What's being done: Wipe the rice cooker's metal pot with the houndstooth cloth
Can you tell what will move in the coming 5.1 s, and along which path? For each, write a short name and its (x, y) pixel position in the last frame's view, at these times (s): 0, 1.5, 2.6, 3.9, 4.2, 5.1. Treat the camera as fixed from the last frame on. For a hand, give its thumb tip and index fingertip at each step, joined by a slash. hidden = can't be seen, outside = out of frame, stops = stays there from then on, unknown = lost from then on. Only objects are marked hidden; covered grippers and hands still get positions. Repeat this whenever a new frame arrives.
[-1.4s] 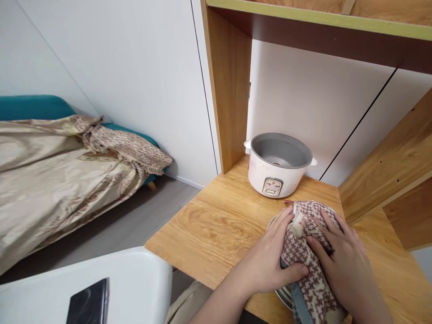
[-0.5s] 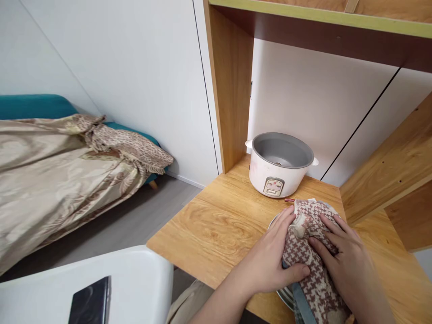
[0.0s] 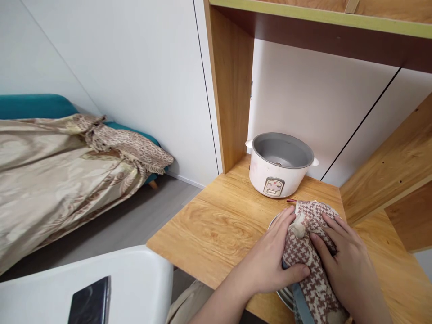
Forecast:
right hand: (315, 236)/(312, 229) (313, 234)/(319, 226) (309, 240)/(316, 246) (321, 234)/(321, 219) (315, 238)/(322, 215) (325, 233)/(326, 217)

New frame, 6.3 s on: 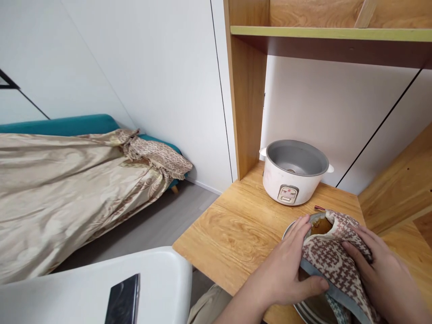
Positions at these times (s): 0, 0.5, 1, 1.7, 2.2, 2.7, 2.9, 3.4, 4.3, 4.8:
brown and cream houndstooth cloth: (337, 261) (330, 260) (339, 262) (330, 261) (333, 258) (331, 259) (329, 263) (337, 270) stops
left hand: (331, 296)/(313, 222) (331, 299)/(311, 221) (328, 298)/(311, 221) (328, 308)/(309, 222) (327, 312)/(308, 221) (315, 313)/(301, 217) (315, 301)/(305, 218) (321, 274)/(308, 219) (321, 264)/(308, 220) unknown
right hand: (348, 240)/(347, 229) (333, 254)/(341, 225) (346, 240)/(344, 226) (338, 248)/(341, 222) (332, 258)/(324, 230) (317, 268)/(318, 229) (325, 253)/(322, 227) (329, 254)/(333, 224) (333, 246)/(334, 224) (332, 246)/(334, 225)

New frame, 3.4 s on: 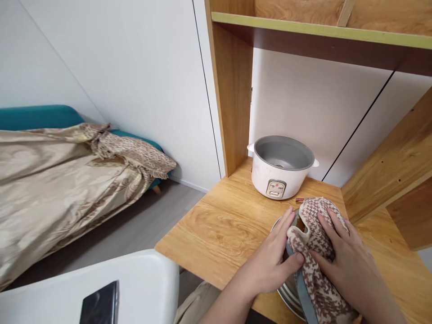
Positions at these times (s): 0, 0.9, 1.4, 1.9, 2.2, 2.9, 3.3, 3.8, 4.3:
left hand: (305, 260)/(294, 212) (305, 251)/(295, 213) unknown

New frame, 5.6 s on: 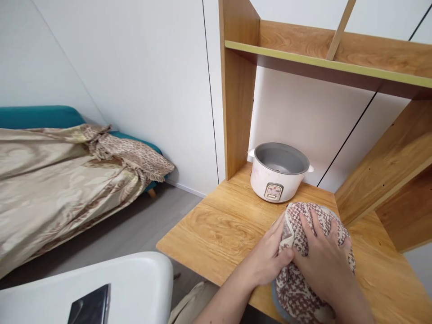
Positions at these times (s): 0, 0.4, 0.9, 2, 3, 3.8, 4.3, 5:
brown and cream houndstooth cloth: (312, 259) (311, 244) (312, 234) (311, 251) (311, 253) (313, 248) (316, 249) (318, 250)
left hand: (294, 255)/(295, 210) (303, 262)/(298, 222) (302, 259)/(292, 214) (312, 267)/(302, 212) (305, 248)/(296, 208) (304, 276)/(294, 211) (304, 266)/(295, 208) (301, 274)/(292, 209)
right hand: (293, 243)/(302, 214) (288, 218)/(308, 199) (296, 207)/(311, 198) (296, 225)/(304, 200) (296, 231)/(302, 199) (303, 223)/(299, 200) (305, 231)/(296, 204) (304, 240)/(307, 198)

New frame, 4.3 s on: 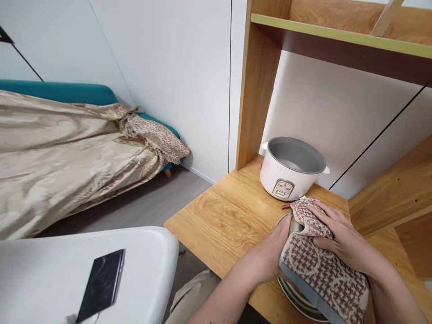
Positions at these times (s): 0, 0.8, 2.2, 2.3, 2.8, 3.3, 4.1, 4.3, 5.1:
left hand: (308, 275)/(306, 211) (303, 282)/(302, 211) unknown
right hand: (313, 236)/(306, 206) (310, 246)/(318, 201) (308, 225)/(311, 201) (305, 235)/(307, 203) (304, 239)/(306, 202) (310, 221)/(317, 202) (312, 219)/(322, 204) (314, 217)/(325, 205) (309, 222)/(313, 203)

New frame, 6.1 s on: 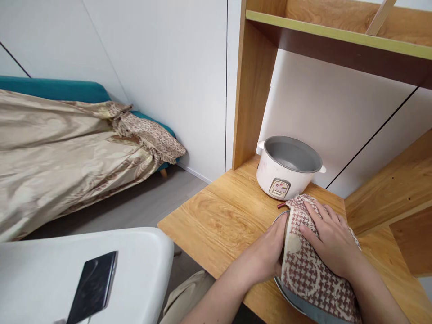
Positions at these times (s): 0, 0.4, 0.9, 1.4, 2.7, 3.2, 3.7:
left hand: (300, 272)/(302, 209) (299, 266)/(302, 210) (304, 263)/(302, 211) (298, 267)/(302, 211) (303, 269)/(301, 209) (301, 271)/(301, 210) (302, 273)/(300, 210)

